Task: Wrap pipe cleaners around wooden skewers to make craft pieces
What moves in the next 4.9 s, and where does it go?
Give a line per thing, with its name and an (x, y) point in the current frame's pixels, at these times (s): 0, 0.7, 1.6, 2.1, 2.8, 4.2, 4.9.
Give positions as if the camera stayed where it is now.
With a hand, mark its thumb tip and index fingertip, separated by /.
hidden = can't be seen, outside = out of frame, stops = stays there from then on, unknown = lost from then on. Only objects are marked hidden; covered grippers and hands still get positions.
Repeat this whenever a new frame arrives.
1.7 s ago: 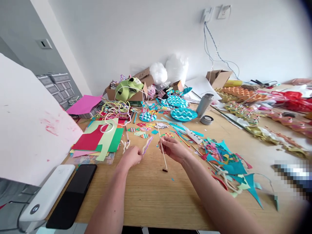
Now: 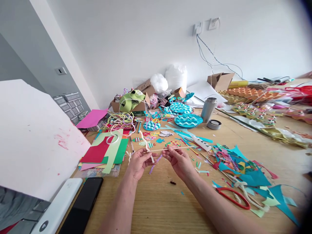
wooden skewer: (171, 150) (178, 182) (167, 170) (145, 176) (142, 177) (140, 143) (139, 131)
white pipe cleaner: (146, 146) (150, 149) (177, 149) (178, 149) (171, 157) (183, 156) (214, 158)
left hand: (153, 154)/(150, 152) (151, 156)/(150, 161) (146, 149)/(146, 150) (152, 154)/(153, 148) (153, 155)/(153, 152) (145, 143)/(145, 146) (137, 128)/(136, 127)
right hand: (170, 148)/(169, 148) (168, 150)/(163, 150) (171, 148)/(165, 147) (172, 147)/(167, 145) (188, 137)/(173, 143) (177, 141)/(174, 146) (212, 157)/(213, 161)

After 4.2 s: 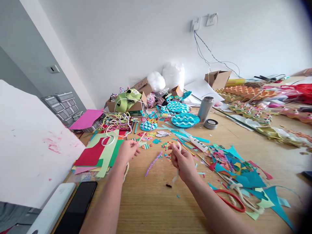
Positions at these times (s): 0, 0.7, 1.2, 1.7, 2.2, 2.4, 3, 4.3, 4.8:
wooden skewer: (136, 146) (135, 132) stops
wooden skewer: hidden (208, 161) (224, 152) (188, 160) (150, 168) (149, 178) (148, 181) (150, 175) (150, 174)
white pipe cleaner: (178, 159) (210, 161) (232, 162) (205, 156) (176, 176) (176, 177) (173, 180) (180, 186) (179, 185)
left hand: (141, 145)/(140, 148) (133, 130)/(132, 128) (141, 128)/(140, 125) (175, 148)/(173, 141) (158, 159)/(160, 155) (156, 164)/(160, 157) (159, 167)/(162, 159) stops
right hand: (172, 144)/(169, 149) (208, 159)/(209, 163) (223, 141)/(223, 146) (197, 138)/(197, 145) (169, 154)/(165, 161) (164, 157)/(163, 165) (165, 159)/(163, 161) (165, 160)/(166, 166) (165, 157)/(165, 167)

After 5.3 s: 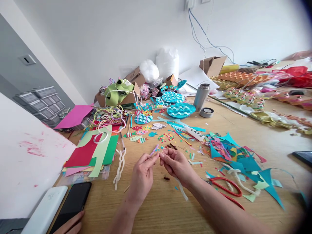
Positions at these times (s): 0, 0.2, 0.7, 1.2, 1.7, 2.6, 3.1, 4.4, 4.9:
wooden skewer: (142, 171) (142, 171) (146, 177) (144, 176) (144, 177) (139, 175) (142, 175) (141, 183) (144, 178)
white pipe cleaner: (177, 179) (177, 179) (174, 181) (175, 184) (174, 184) (174, 173) (164, 173) (152, 149) (158, 166)
left hand: (152, 162)/(161, 152) (152, 162)/(161, 152) (156, 160)/(158, 158) (156, 161)/(151, 165) (158, 160)/(154, 165) (151, 157)/(148, 160) (155, 160)/(151, 163) (161, 167)/(160, 173) (157, 167)/(154, 171)
right hand: (162, 152)/(162, 158) (161, 152)/(162, 159) (157, 157)/(159, 163) (155, 160)/(157, 166) (155, 159)/(158, 166) (158, 160)/(154, 156) (160, 164)/(154, 165) (161, 154)/(162, 160) (158, 164)/(154, 166)

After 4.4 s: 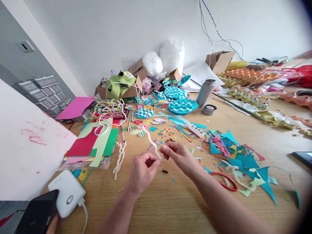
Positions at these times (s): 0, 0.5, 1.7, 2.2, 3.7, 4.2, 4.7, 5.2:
wooden skewer: (140, 174) (144, 169) (144, 168) (146, 168) (165, 155) (178, 159) (181, 159) (177, 157)
white pipe cleaner: (152, 142) (158, 158) (156, 155) (158, 152) (158, 139) (169, 144) (170, 146) (158, 174)
left hand: (161, 160)/(159, 165) (157, 159)/(154, 163) (158, 154)/(158, 158) (155, 151)/(155, 149) (152, 153)/(152, 154) (158, 157)/(160, 160) (157, 154)/(156, 159) (154, 151)/(152, 157)
right hand: (161, 147)/(162, 153) (158, 157)/(154, 159) (158, 155)/(160, 163) (161, 147)/(159, 160) (164, 154)/(166, 159) (158, 152)/(160, 157) (160, 150)/(161, 157) (158, 159)/(153, 160)

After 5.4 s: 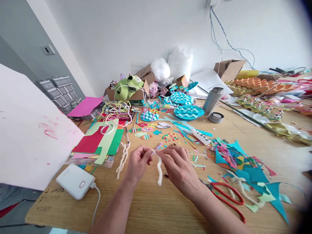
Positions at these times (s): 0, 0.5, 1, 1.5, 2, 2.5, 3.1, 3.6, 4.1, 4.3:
wooden skewer: (180, 159) (181, 154) (186, 155) (184, 154) (179, 152) (179, 147) (178, 148) (177, 148) (177, 144) (176, 142)
white pipe cleaner: (159, 167) (171, 174) (164, 173) (166, 171) (171, 171) (168, 171) (169, 171) (169, 171) (169, 170) (169, 169)
left hand: (153, 150)/(151, 154) (155, 155)/(156, 156) (157, 154)/(157, 160) (157, 154)/(153, 161) (159, 156)/(160, 153) (156, 156)/(158, 156) (157, 156)/(158, 161) (158, 158)/(157, 164) (159, 157)/(162, 157) (156, 155)/(160, 155)
right hand: (165, 161)/(155, 154) (164, 153)/(159, 164) (159, 159)/(159, 165) (158, 158)/(157, 158) (161, 155)/(161, 160) (160, 156)/(161, 159) (158, 160)/(158, 159) (158, 160)/(158, 161) (161, 155)/(163, 160) (161, 154)/(162, 162)

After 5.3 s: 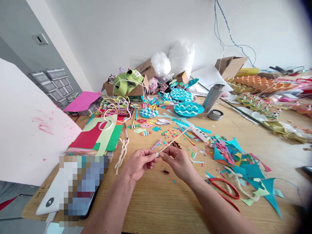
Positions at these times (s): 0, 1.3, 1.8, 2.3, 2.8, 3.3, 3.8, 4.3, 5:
white pipe cleaner: (158, 155) (159, 154) (158, 156) (159, 153) (169, 163) (169, 163) (158, 155) (157, 153) (158, 152)
left hand: (159, 155)/(157, 158) (159, 154)/(160, 156) (159, 156)/(159, 159) (162, 155)/(161, 152) (156, 151)/(160, 151) (156, 152)/(160, 153) (160, 155)/(158, 160) (159, 156)/(157, 160) (157, 153)/(160, 151)

